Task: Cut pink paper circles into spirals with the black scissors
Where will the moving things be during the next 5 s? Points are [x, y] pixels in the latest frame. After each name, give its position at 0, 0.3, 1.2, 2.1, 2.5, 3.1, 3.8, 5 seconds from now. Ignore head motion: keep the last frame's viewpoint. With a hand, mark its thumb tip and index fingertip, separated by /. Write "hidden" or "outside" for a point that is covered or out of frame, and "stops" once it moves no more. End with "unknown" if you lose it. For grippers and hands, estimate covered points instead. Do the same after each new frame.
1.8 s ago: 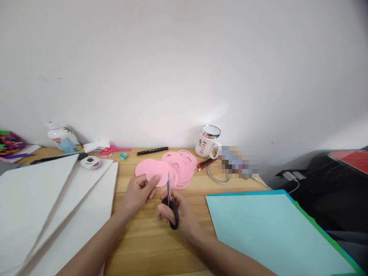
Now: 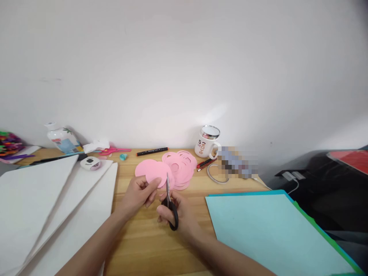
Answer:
left hand: [161, 179]/[151, 198] [163, 178]/[154, 199] [164, 184]/[152, 198] [165, 185]/[158, 197] [164, 184]/[156, 195] [161, 181]/[154, 194] [164, 184]/[158, 193] [162, 180]/[154, 193]

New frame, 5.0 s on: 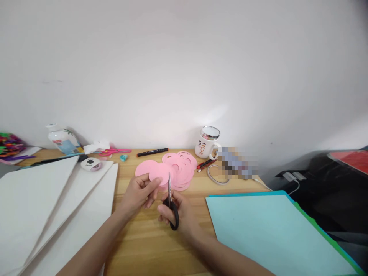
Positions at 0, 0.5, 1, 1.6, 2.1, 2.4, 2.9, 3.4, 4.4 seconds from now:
left hand: [162, 180]/[155, 194] [167, 186]/[160, 198] [166, 185]/[159, 196] [167, 187]/[158, 200] [165, 185]/[158, 196] [165, 183]/[157, 199] [165, 185]/[158, 199] [164, 184]/[154, 198] [164, 182]/[157, 199]

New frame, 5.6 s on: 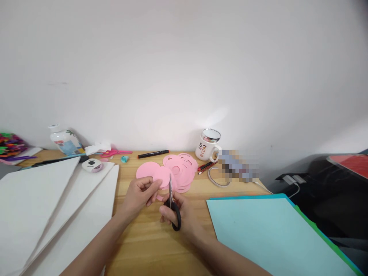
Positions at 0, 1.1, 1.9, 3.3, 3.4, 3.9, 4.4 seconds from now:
left hand: [161, 180]/[153, 197] [167, 185]/[162, 201] [164, 182]/[155, 202] [163, 182]/[155, 201] [162, 181]/[154, 200] [166, 185]/[156, 203] [163, 183]/[154, 200]

